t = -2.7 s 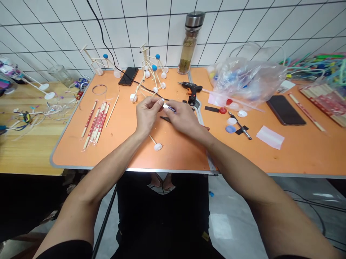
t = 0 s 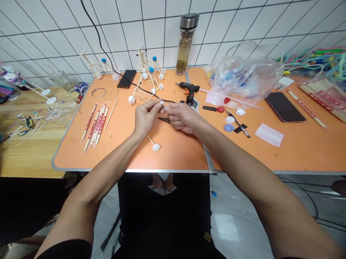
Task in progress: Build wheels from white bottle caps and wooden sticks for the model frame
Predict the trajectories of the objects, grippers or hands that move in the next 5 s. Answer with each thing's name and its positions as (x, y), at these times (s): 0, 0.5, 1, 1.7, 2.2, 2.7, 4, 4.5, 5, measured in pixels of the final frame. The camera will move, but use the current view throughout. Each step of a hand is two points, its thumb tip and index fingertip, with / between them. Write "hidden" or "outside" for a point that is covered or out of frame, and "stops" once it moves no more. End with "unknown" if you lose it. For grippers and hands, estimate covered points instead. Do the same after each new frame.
white bottle cap: (162, 104) (147, 96) (148, 95) (151, 96) (160, 102) stops
short wooden stick with white cap wheel: (155, 146) (155, 146) (155, 146) (157, 118) (165, 104) (165, 104) hidden hidden hidden
small blue-handled metal piercing tool: (165, 108) (172, 109) (175, 114) stops
left hand: (164, 102)/(163, 101) (147, 90)/(146, 92) (144, 93)/(147, 89) (148, 94)/(150, 90) (158, 99)/(160, 98) (159, 99)/(160, 99) (163, 100)/(162, 97) (163, 102)/(163, 98) (163, 103)/(165, 100)
right hand: (160, 109)/(162, 115) (172, 110)/(174, 110) (158, 126)/(162, 126) (164, 120)/(163, 123) (169, 105)/(167, 106) (169, 105)/(168, 108) (169, 106)/(166, 107) (167, 109)/(164, 110) (166, 110)/(164, 113)

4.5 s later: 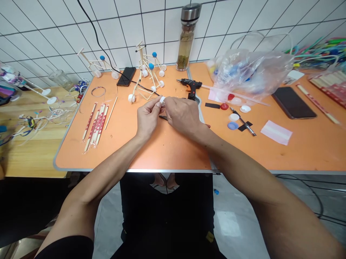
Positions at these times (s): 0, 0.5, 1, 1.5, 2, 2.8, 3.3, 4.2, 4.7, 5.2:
white bottle cap: (162, 100) (162, 101) (163, 102) (163, 102) (164, 102) (168, 106) (160, 101) (160, 98) (161, 99) (163, 99)
right hand: (168, 107)/(165, 108) (167, 108)/(165, 111) (165, 106)/(168, 110) (163, 104)/(167, 108) (160, 103)/(169, 108) (163, 104)/(171, 108) (170, 86)/(172, 92) (172, 100)/(170, 91) (169, 99)/(168, 95) (168, 100)/(168, 105)

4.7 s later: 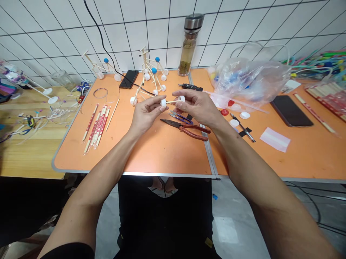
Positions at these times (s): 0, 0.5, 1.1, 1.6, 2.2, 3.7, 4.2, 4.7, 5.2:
short wooden stick with white cap wheel: (178, 100) (171, 104) hidden hidden hidden hidden hidden hidden (174, 101)
left hand: (168, 109)/(167, 97) (169, 107)/(167, 98) (164, 104)/(164, 96) (163, 105)/(163, 97) (163, 106)/(164, 98) (165, 106)/(166, 98) (165, 107)/(165, 101) (171, 107)/(169, 101) (164, 102)/(161, 98)
right hand: (171, 104)/(171, 99) (171, 105)/(170, 109) (166, 104)/(166, 109) (163, 104)/(167, 111) (164, 106)/(168, 112) (161, 101)/(168, 109) (165, 106)/(168, 113) (165, 104)/(172, 111) (167, 111)/(169, 97)

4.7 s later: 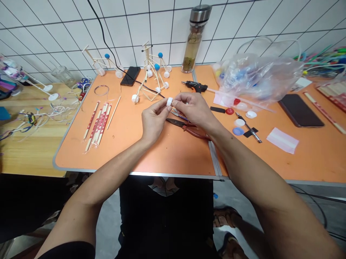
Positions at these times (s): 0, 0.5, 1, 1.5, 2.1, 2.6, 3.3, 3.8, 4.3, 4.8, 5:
white bottle cap: (170, 102) (163, 99) (162, 100) hidden hidden (163, 106) (156, 112) (159, 118) stops
short wooden stick with white cap wheel: hidden (178, 99) (178, 99) (173, 105) (173, 107) (177, 102) (167, 110) (169, 114) stops
left hand: (174, 106)/(172, 100) (168, 100)/(164, 96) (171, 102)/(166, 94) (173, 106)/(171, 111) (173, 108)/(169, 112) (170, 112)/(166, 101) (156, 115)/(158, 112) (150, 111)/(153, 106) (161, 126)/(158, 117) (159, 125)/(158, 121) (159, 121)/(155, 118)
right hand: (169, 102)/(175, 109) (170, 109)/(172, 95) (170, 105)/(173, 99) (167, 111)/(169, 107) (168, 112)/(167, 109) (172, 109)/(173, 101) (179, 108)/(174, 107) (178, 108)/(172, 108) (174, 113)/(169, 111) (170, 117)/(165, 113) (170, 116)/(165, 114)

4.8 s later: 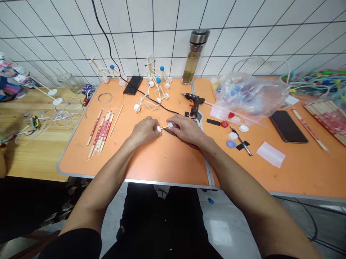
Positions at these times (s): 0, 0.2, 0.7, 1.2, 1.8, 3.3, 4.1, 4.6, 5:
white bottle cap: (159, 129) (159, 129) (158, 130) (160, 123) (162, 124) (161, 121) stops
short wooden stick with white cap wheel: (169, 126) (168, 126) (167, 125) (167, 118) (167, 119) (166, 119) (163, 112) stops
left hand: (159, 134)/(159, 130) (159, 131)/(155, 127) (143, 104)/(139, 97) (148, 103)/(146, 96) (148, 104)/(146, 96) (143, 101)/(145, 99) stops
right hand: (170, 127)/(165, 123) (170, 127)/(165, 124) (168, 126)/(163, 123) (168, 117)/(162, 115) (162, 126)/(165, 113) (162, 122)/(166, 118) (159, 121)/(160, 106) stops

